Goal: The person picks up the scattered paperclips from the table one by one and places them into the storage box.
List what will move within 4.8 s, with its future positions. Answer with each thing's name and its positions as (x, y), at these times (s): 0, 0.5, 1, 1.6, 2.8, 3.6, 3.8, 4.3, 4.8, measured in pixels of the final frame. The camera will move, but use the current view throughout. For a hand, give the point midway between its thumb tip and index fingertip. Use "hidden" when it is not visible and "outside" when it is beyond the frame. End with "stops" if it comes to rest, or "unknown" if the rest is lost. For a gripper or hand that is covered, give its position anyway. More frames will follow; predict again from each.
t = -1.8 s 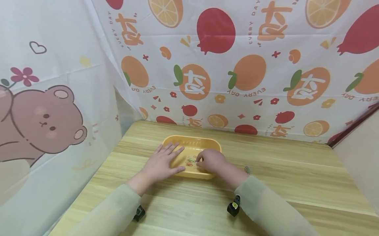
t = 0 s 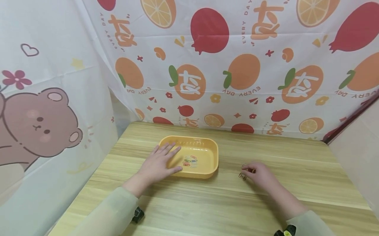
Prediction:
right hand: (231, 172) (235, 178) (237, 179) (238, 180) (240, 180) (238, 181) stops

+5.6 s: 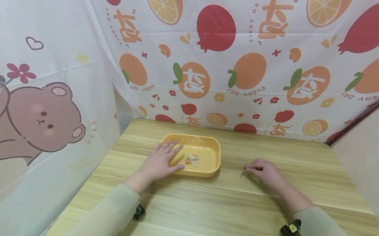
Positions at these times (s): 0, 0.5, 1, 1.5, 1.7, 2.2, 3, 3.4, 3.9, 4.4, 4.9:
red paperclip: (244, 168) (238, 162) (223, 156) (212, 151) (208, 150) (196, 155) (198, 154) stops
right hand: (236, 171) (228, 164) (214, 158) (202, 153) (198, 152) (188, 156) (193, 154) (193, 155) (189, 154) (188, 148) (191, 145)

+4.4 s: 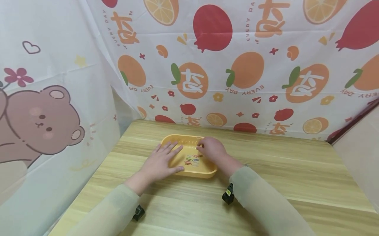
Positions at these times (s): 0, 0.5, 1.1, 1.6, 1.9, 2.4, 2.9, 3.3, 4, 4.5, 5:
right hand: (187, 149) (190, 145) (208, 148) (232, 157) (240, 161) (238, 166) (238, 167) (238, 168) (240, 169) stops

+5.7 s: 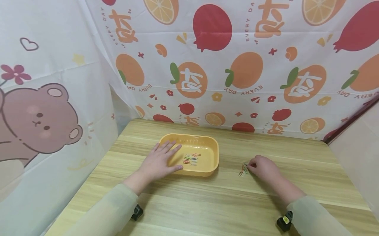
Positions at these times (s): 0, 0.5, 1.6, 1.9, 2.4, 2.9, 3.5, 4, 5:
blue paperclip: (246, 165) (246, 165) (246, 162) (243, 160) (237, 154) (227, 148) (206, 142) (194, 142) (192, 152)
right hand: (239, 169) (238, 168) (238, 164) (236, 162) (229, 156) (218, 149) (198, 144) (185, 144) (186, 155)

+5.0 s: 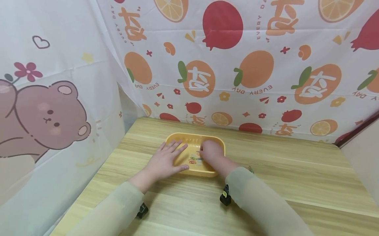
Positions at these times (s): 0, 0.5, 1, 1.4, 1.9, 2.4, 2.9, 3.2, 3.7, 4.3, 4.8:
right hand: (192, 154) (190, 153) (189, 149) (190, 144) (199, 142) (218, 148) (238, 160) (242, 164) (243, 170) stops

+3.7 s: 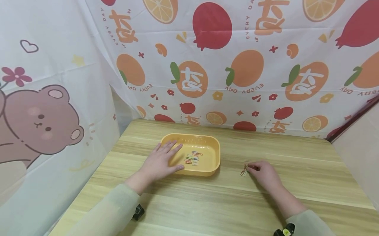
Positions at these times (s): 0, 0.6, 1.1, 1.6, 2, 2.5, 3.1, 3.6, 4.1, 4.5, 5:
green paperclip: (247, 170) (247, 170) (248, 168) (248, 169) (248, 169) (248, 168) (247, 165) (245, 160) (236, 152) (227, 147) (212, 144)
right hand: (238, 168) (239, 169) (239, 170) (239, 171) (240, 171) (240, 171) (239, 168) (235, 161) (227, 153) (218, 148) (203, 145)

